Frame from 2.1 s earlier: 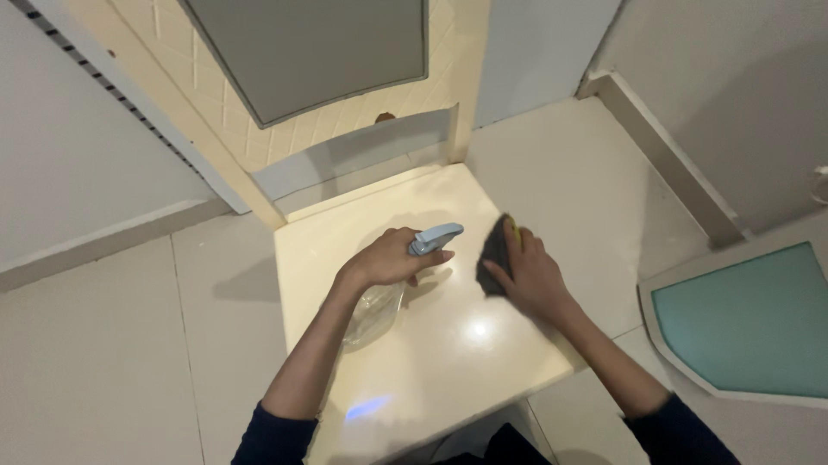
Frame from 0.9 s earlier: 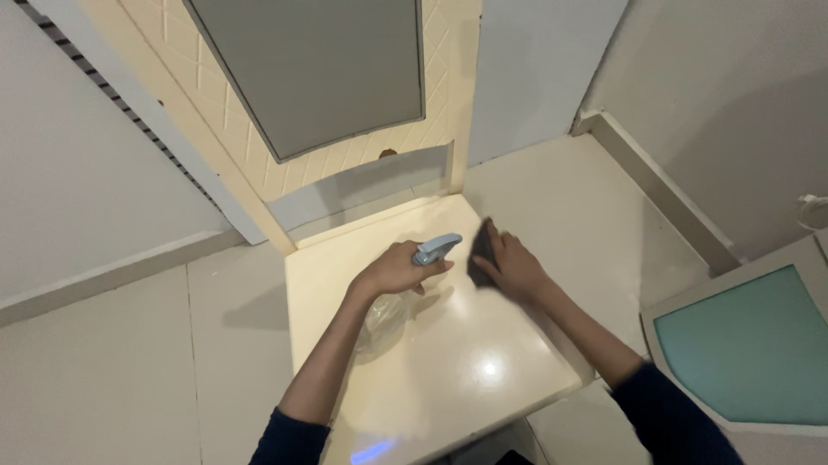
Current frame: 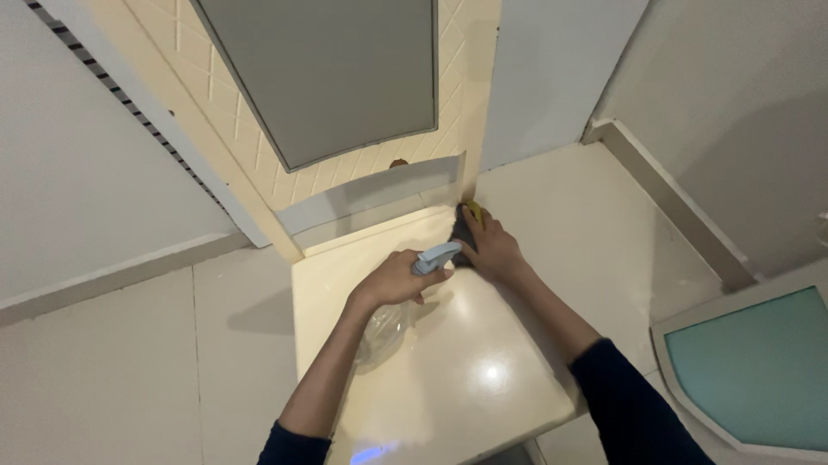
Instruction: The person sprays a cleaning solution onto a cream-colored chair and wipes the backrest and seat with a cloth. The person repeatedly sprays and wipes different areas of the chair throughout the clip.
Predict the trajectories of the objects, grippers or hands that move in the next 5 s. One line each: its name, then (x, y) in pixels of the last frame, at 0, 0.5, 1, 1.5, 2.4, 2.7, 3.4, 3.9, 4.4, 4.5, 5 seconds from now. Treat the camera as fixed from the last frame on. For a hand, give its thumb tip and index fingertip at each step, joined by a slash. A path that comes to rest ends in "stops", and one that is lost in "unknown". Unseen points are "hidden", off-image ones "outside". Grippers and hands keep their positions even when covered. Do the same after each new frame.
clear spray bottle with blue trigger: (395, 310) (404, 314) (396, 319) (368, 330) (329, 346) (317, 349) (331, 345) (423, 335) (500, 305) (505, 302) (509, 297)
dark gray and yellow cloth: (467, 232) (522, 315) (465, 229) (466, 337) (419, 326) (464, 298) (398, 296) (379, 286) (405, 292) (402, 287) (386, 278)
left hand: (452, 274)/(433, 281) (466, 282)/(446, 289) (455, 283)/(432, 293) (423, 290)/(405, 293) (379, 299)/(365, 302) (369, 303)/(352, 313) (370, 283)/(362, 285) (422, 265)/(404, 253) (424, 281)/(396, 257) (430, 278)/(399, 248) (408, 268)/(395, 239)
right hand: (455, 244)/(469, 204) (508, 327)/(523, 277) (455, 243)/(472, 204) (451, 366)/(449, 306) (406, 356)/(400, 301) (448, 324)/(445, 270) (386, 325)/(381, 276) (416, 307)/(410, 253) (456, 247)/(453, 247) stops

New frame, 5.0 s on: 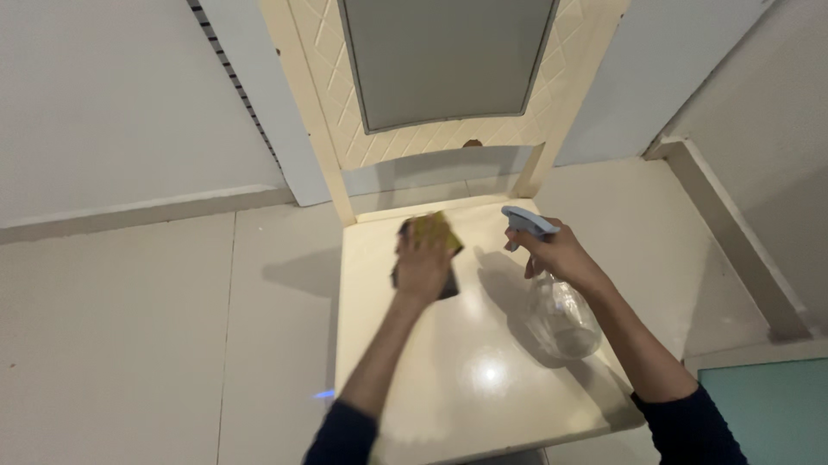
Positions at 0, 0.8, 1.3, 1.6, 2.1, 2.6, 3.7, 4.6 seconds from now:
clear spray bottle with blue trigger: (556, 292) (566, 299) (538, 302) (533, 306) (556, 315) (584, 314) (585, 322) (579, 317)
dark gray and yellow cloth: (428, 256) (458, 241) (366, 270) (376, 346) (389, 247) (380, 330) (438, 308) (462, 303)
left hand: (450, 250)/(441, 220) (484, 239)/(483, 212) (379, 261)/(368, 236) (399, 346)/(392, 305) (412, 241)/(408, 212) (402, 330)/(395, 291) (460, 316)/(465, 283) (488, 308)/(491, 276)
right hand: (512, 232)/(511, 235) (510, 245)/(513, 252) (476, 255)/(478, 260) (468, 262)/(476, 267) (494, 260)/(495, 266) (508, 270)/(512, 282) (520, 259)/(524, 268) (522, 252)/(521, 256)

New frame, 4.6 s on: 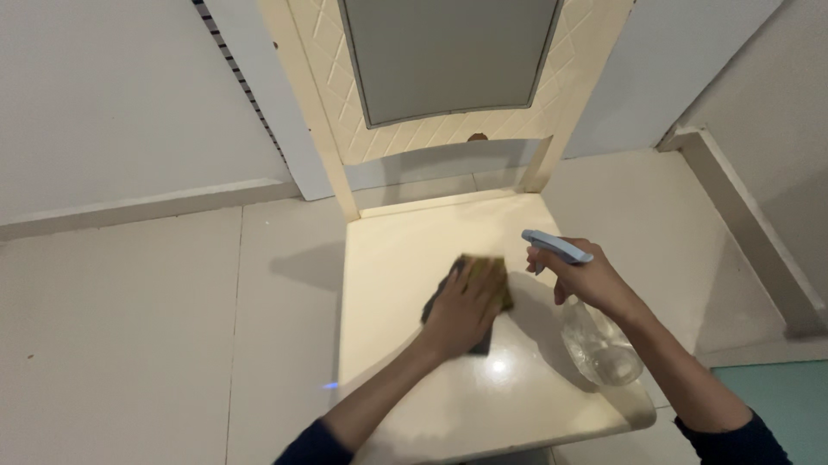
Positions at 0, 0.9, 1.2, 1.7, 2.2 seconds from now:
clear spray bottle with blue trigger: (591, 319) (590, 316) (585, 317) (555, 316) (483, 286)
dark gray and yellow cloth: (470, 302) (480, 285) (407, 312) (402, 246) (377, 278)
left hand: (497, 307)/(499, 274) (506, 292)/(505, 262) (428, 318)/(425, 279) (422, 239)/(418, 212) (406, 276)/(391, 241)
right hand: (532, 251)/(531, 255) (531, 247)/(526, 248) (520, 250)/(522, 257) (488, 253)/(494, 260) (445, 228)/(440, 223)

